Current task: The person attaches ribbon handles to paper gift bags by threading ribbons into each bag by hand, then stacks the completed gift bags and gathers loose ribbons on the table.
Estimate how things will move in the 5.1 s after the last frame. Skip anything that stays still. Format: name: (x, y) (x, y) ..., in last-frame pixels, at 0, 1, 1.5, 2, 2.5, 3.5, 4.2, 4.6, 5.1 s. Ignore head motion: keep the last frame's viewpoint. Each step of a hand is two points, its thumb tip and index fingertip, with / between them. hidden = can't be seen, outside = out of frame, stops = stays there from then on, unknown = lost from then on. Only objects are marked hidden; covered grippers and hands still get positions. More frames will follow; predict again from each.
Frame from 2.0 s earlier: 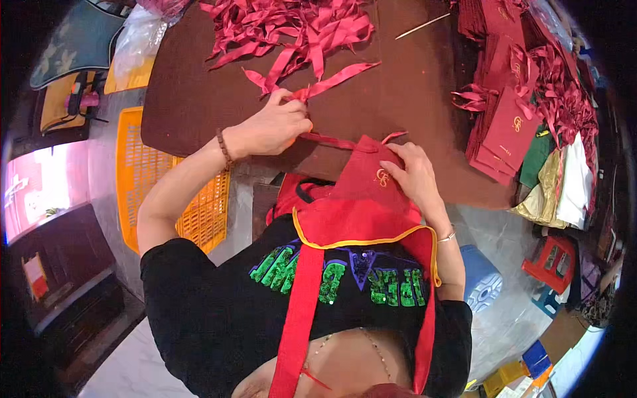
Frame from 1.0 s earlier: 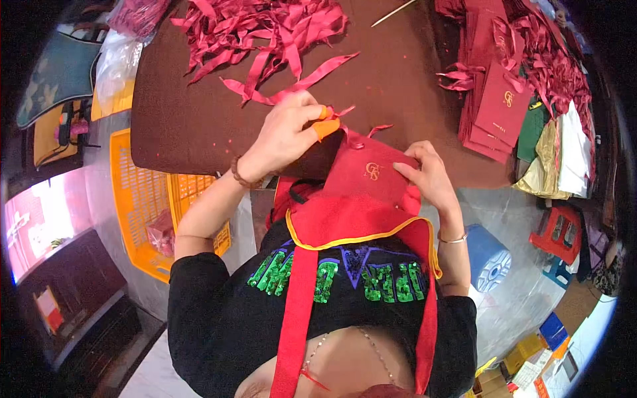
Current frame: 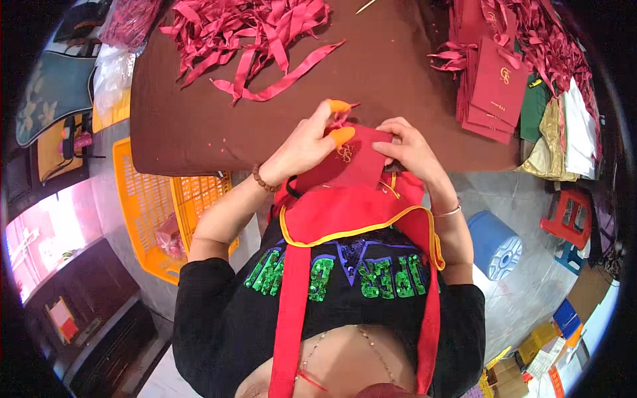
red satin ribbon: (336, 121) (315, 141) (310, 133) (307, 140) (308, 142) (315, 142) (315, 143) (320, 136) (314, 145)
left hand: (347, 133)/(343, 116) (365, 136)/(364, 125) (365, 137)/(364, 131) (360, 138)/(358, 120) (365, 141)/(364, 122) (369, 143)/(368, 117) (368, 143)/(374, 131) (373, 145)/(378, 132) (362, 139)/(360, 117)
right hand: (377, 145)/(377, 137) (384, 133)/(380, 138) (385, 133)/(381, 140) (385, 137)/(378, 137) (386, 138)/(377, 139) (391, 139)/(380, 140) (382, 150)/(379, 140) stops

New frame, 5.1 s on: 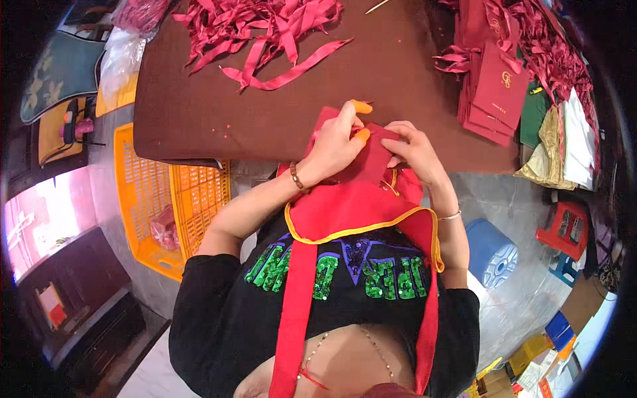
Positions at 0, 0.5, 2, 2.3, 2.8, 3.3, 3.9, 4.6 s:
red paper gift bag with gold logo: (356, 155) (357, 155) (343, 157) (342, 160) (341, 153) (355, 102) (380, 129) (353, 145)
red satin ribbon: (317, 136) (322, 130) (336, 162) (341, 166) (379, 94) (397, 32) (373, 85) (373, 85)
red satin ribbon: (286, 78) (286, 78) (286, 78) (286, 78) (286, 78) (286, 78) (282, 86) (265, 111)
left hand: (365, 133)/(364, 112) (372, 138)/(378, 120) (374, 132)/(365, 135) (379, 109)/(376, 116) (375, 46)/(375, 51) (365, 122)/(381, 106) (340, 54)/(335, 47) (328, 98)/(330, 94)
right hand: (385, 140)/(381, 137) (384, 142)/(382, 137) (386, 147)/(387, 135) (379, 151)/(379, 141) (374, 159)/(379, 138) (391, 110)/(409, 87) (414, 105)/(417, 100) (360, 119)/(369, 107)

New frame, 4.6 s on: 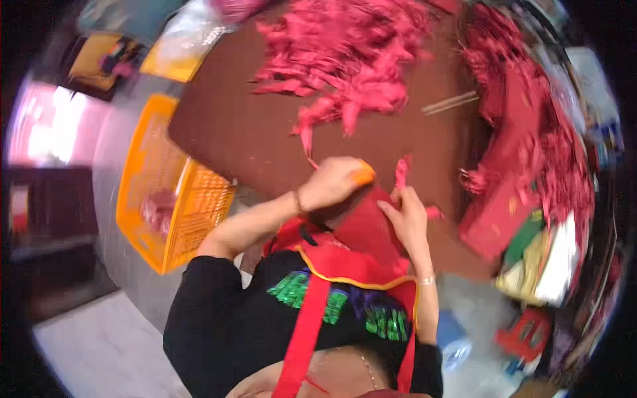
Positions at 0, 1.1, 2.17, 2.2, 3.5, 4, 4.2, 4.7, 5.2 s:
red paper gift bag with gold logo: (370, 223) (370, 231) (379, 231) (379, 232) stops
red satin ribbon: (311, 159) (270, 161) (302, 180) (303, 181) (306, 188) stops
left hand: (370, 178)/(372, 174) (339, 166)/(340, 159) (368, 202)/(365, 198) (368, 204)/(365, 199) (376, 209)/(375, 204) (378, 208)/(378, 203) (372, 198)/(373, 194) (381, 210)/(376, 203) (380, 205)/(377, 201)
right hand: (386, 204)/(397, 197) (380, 203)/(383, 197) (400, 208)/(394, 202) (400, 208)/(395, 203) (397, 211)/(388, 206) (396, 211)/(389, 205) (390, 212)/(388, 205) (397, 212)/(389, 205) (396, 212)/(388, 205)

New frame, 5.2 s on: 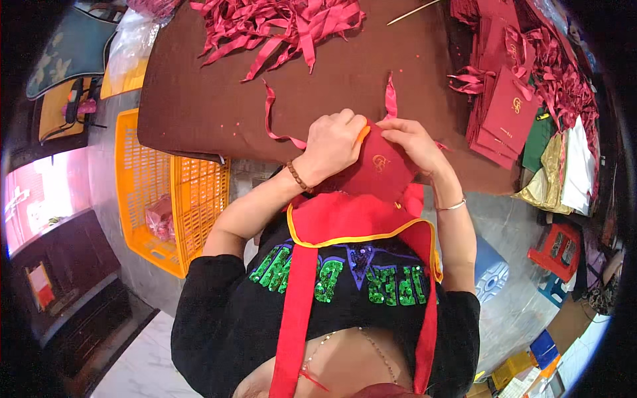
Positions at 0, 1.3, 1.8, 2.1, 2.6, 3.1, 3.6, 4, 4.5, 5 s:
left hand: (364, 132)/(359, 128) (364, 133)/(359, 128) (362, 133)/(356, 130) (351, 125)/(350, 121) (360, 139)/(356, 133) (361, 137)/(356, 132) (363, 133)/(359, 128) (369, 135)/(364, 130) (369, 133)/(363, 129) (370, 138)/(366, 134)

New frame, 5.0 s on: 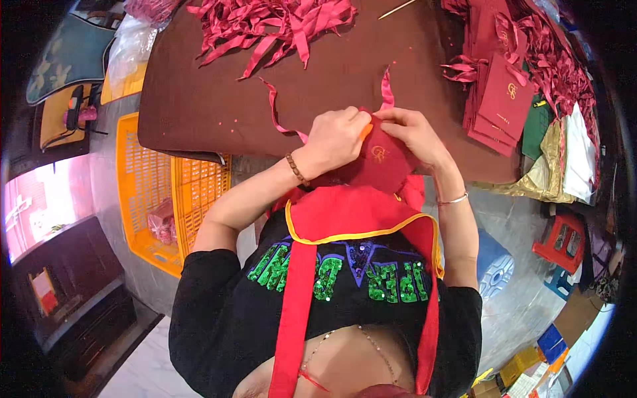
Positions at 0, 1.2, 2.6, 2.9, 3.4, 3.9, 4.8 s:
red paper gift bag with gold logo: (372, 158) (373, 160) (359, 162) (359, 162) (363, 160) (366, 155) (373, 161)
red satin ribbon: (288, 132) (290, 134) (310, 147) (308, 148) (314, 146) (316, 134) (311, 121)
left hand: (367, 129)/(362, 125) (363, 131)/(359, 127) (366, 116)/(361, 115) (355, 124)/(355, 124) (369, 118)/(370, 117) (325, 102)/(334, 80) (246, 108)/(246, 102)
right hand: (385, 126)/(374, 120) (385, 129)/(377, 124) (375, 141)/(382, 130) (373, 143)/(380, 132) (375, 145)/(376, 136) (391, 141)/(400, 120) (409, 161)/(415, 150)

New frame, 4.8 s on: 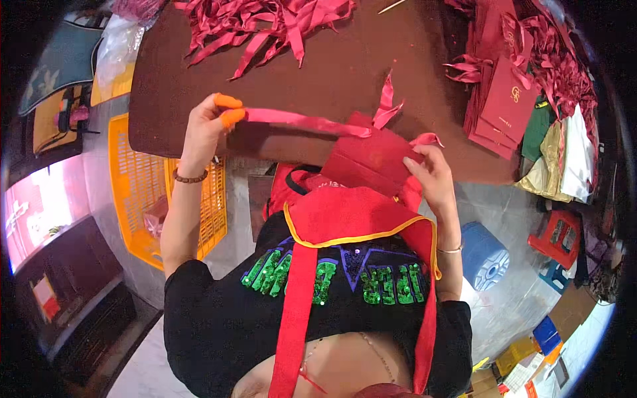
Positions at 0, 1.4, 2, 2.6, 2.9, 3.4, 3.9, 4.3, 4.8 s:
red paper gift bag with gold logo: (370, 161) (369, 165) (370, 168) (360, 164) (363, 165) (352, 177) (344, 167) (342, 167) (339, 165)
red satin ribbon: (307, 122) (332, 111) (333, 110) (340, 109) (324, 122) (355, 160) (331, 143) (327, 141) (316, 146)
left hand: (239, 111)/(239, 104) (377, 144)/(375, 138) (377, 146)/(376, 141) (384, 145)/(389, 125) (385, 148)/(393, 123) (371, 145)/(366, 137) (379, 136)/(365, 136) (370, 139)/(354, 135) (369, 134)/(358, 138)
right hand: (407, 162)/(414, 151) (400, 141)/(391, 143) (397, 145)/(392, 144) (396, 150)/(393, 141) (395, 155)/(394, 143) (387, 161)/(385, 147) (385, 154)/(389, 143) (369, 157)/(380, 143) (357, 153)/(375, 140)

